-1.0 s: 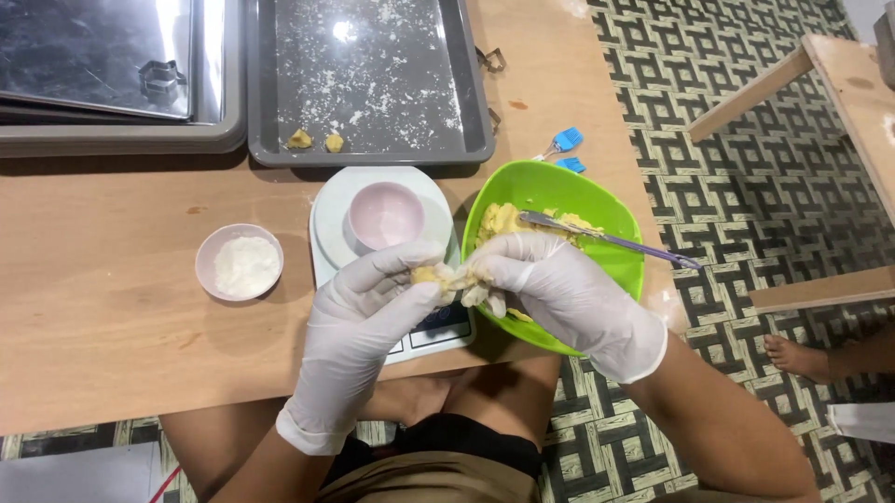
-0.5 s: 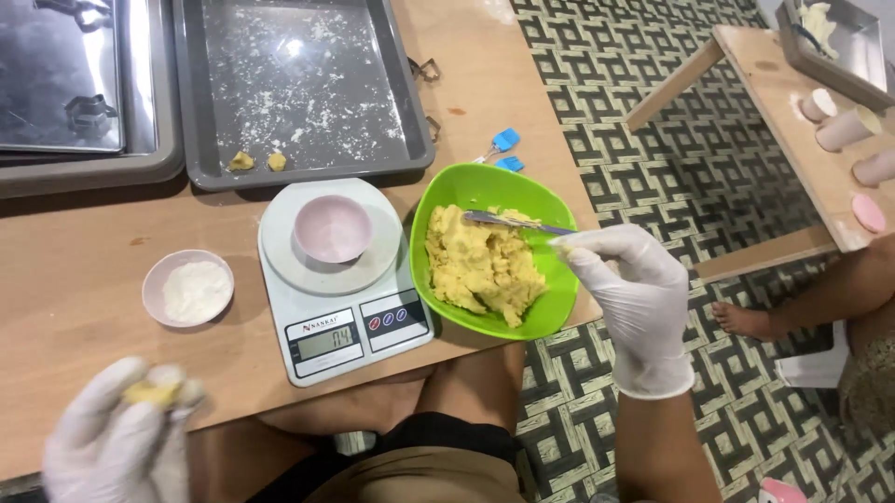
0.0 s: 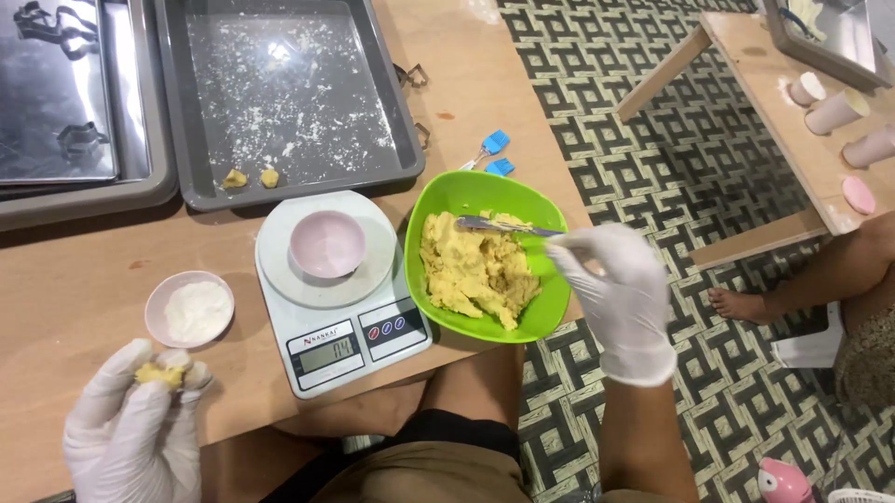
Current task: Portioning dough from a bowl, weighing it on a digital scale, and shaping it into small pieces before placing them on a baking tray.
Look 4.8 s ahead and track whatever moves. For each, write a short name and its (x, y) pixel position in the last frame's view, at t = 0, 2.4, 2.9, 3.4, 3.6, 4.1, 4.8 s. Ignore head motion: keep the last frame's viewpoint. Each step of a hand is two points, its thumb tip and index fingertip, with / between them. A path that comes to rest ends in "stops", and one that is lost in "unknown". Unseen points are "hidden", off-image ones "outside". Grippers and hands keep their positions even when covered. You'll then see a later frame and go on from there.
small yellow dough piece: (159, 374) (299, 258) (299, 258) (299, 258) (299, 258) (292, 249) (390, 266)
left hand: (161, 385)/(139, 352) outside outside outside (242, 287)/(241, 245) (292, 273)/(301, 260) (398, 273)/(416, 249)
right hand: (546, 254)/(547, 242) (351, 212)/(331, 183) unknown

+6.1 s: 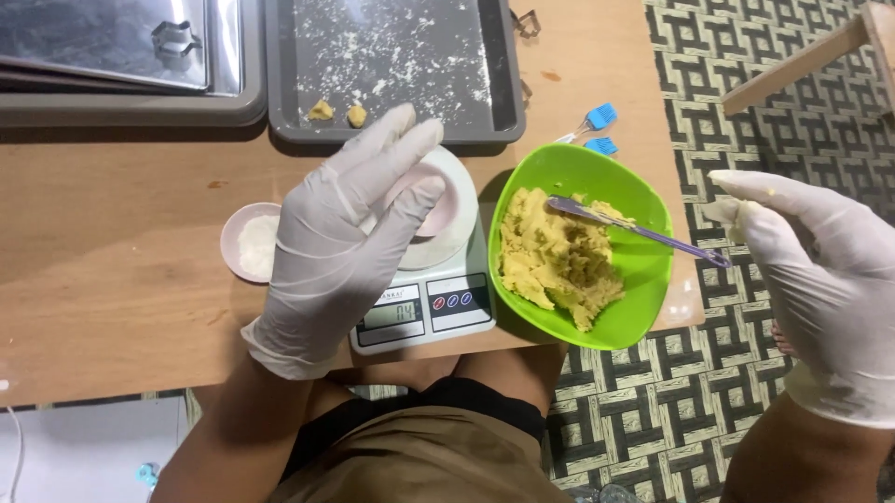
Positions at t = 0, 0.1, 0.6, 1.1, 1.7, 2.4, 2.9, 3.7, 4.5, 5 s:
small yellow dough piece: hidden hidden (394, 214) (394, 214) hidden hidden (438, 158) (398, 75) (392, 122) (395, 120)
left hand: (431, 191)/(430, 127) (422, 181)/(422, 117) (381, 188)/(371, 127) (214, 234)/(211, 193) (418, 243)/(414, 217) (409, 238)/(414, 225) (388, 241)/(394, 212) (203, 159)/(194, 141) (199, 165)/(195, 142) (193, 162)/(192, 148)
right hand: (743, 205)/(733, 174) (747, 205)/(726, 173) (738, 203)/(721, 174) (425, 200)/(460, 233) (415, 227)/(420, 215) (413, 233)/(421, 223) (431, 180)/(433, 156) (399, 94)/(397, 80) (404, 101)/(386, 105) (572, 67)/(570, 38)

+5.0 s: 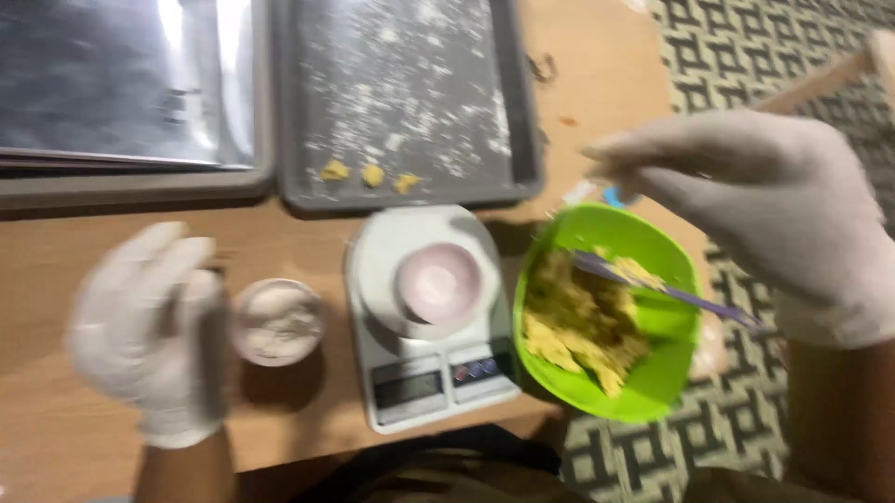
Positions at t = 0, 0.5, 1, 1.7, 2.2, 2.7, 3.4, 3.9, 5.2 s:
small yellow dough piece: hidden hidden hidden hidden hidden hidden outside (465, 476) (426, 418)
left hand: (200, 269)/(199, 249) (241, 391)/(237, 329) (285, 442)/(289, 393) (347, 442)/(346, 400) (305, 455)/(306, 412) (300, 478)/(311, 434) outside/(488, 463) (465, 480)/(465, 424) (427, 430)/(435, 388)
right hand: (612, 175)/(609, 145) (607, 342)/(578, 298) (601, 318)/(587, 302) (607, 323)/(581, 293) (641, 328)/(620, 311) (579, 322)/(592, 271) outside (484, 501)/(465, 475) (519, 463)/(513, 448)

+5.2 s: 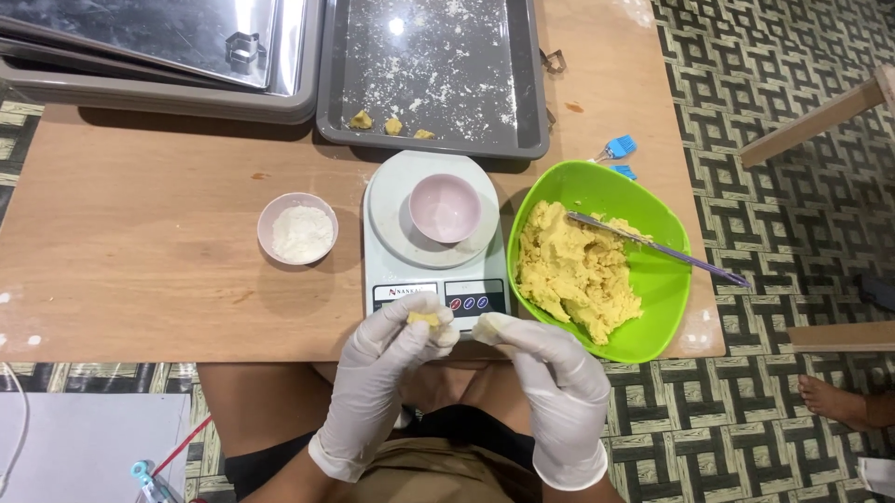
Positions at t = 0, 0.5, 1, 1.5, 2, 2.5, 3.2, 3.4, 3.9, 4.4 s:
small yellow dough piece: (424, 320) (436, 328) (438, 321) (439, 336) (444, 334) (438, 319) (446, 350) (444, 339) (452, 345) (462, 364)
left hand: (424, 324)/(435, 300) (440, 327)/(463, 293) (414, 309)/(450, 284) (451, 343)/(459, 297) (445, 347)/(467, 297) (413, 319)/(451, 281) (452, 358)/(462, 318) (449, 341)/(460, 310) (445, 358)/(459, 319) (454, 367)/(462, 339)
right hand: (503, 345)/(498, 328) (439, 347)/(439, 312) (453, 351)/(451, 303) (454, 339)/(443, 317) (458, 343)/(450, 320) (453, 347)/(448, 309) (451, 354)/(461, 337) (472, 368)/(463, 336) (460, 352)/(469, 327) (469, 374)/(474, 334)

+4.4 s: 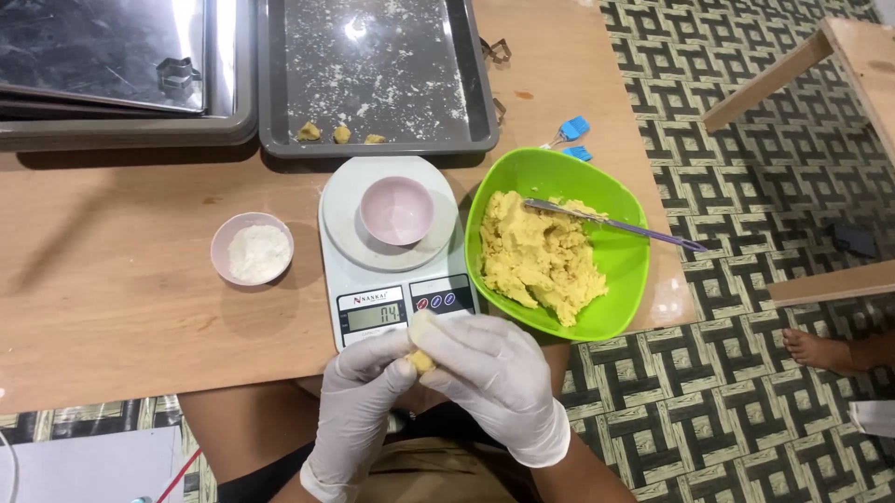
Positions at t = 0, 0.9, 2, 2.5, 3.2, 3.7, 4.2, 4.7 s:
small yellow dough piece: (420, 362) (412, 344) (412, 348) (420, 336) (536, 357) (549, 357) stops
left hand: (415, 366)/(422, 337) (410, 347)/(424, 307) (408, 354)/(429, 322) (417, 362)/(431, 313) (248, 232)/(275, 193) (155, 141)/(168, 101) (161, 131)/(177, 111) (218, 149)/(242, 121)
right hand: (423, 371)/(424, 331) (404, 353)/(400, 321) (408, 362)/(411, 335) (401, 356)/(402, 333) (515, 366)/(524, 334) (536, 366)/(539, 337) (543, 365)/(543, 337) (542, 363)/(543, 342)

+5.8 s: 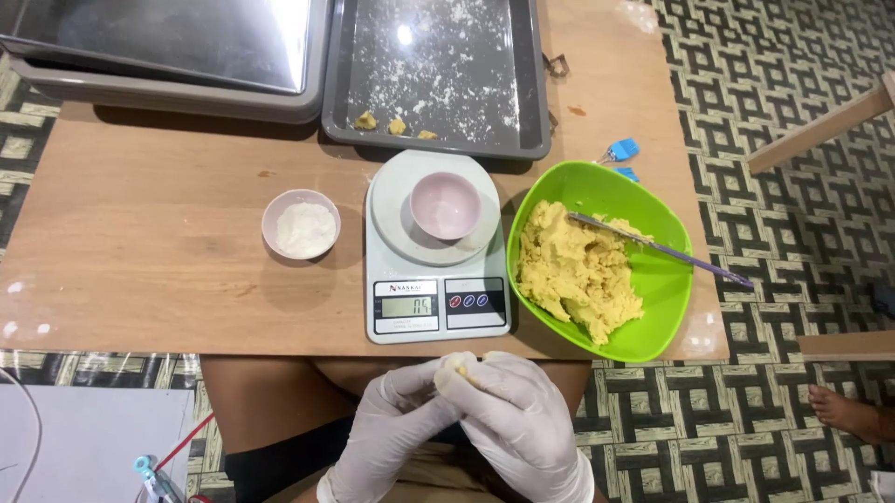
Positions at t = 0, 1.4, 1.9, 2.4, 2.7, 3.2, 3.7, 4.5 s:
small yellow dough piece: (461, 370) (472, 352) (470, 357) (465, 347) (503, 326) (601, 259) (594, 163) hidden
left hand: (468, 398)/(476, 360) (468, 397)/(474, 341) (463, 379)/(492, 395) (458, 382)/(483, 361) (444, 371)/(462, 356) (302, 290)/(288, 268) (316, 292)/(322, 272) (310, 289)/(322, 269)
right hand: (456, 402)/(453, 378) (458, 387)/(464, 355) (455, 388)/(462, 360) (450, 386)/(459, 354) (511, 329)/(491, 298) (609, 262)/(584, 224) (604, 148)/(573, 139) (610, 179)/(585, 156)

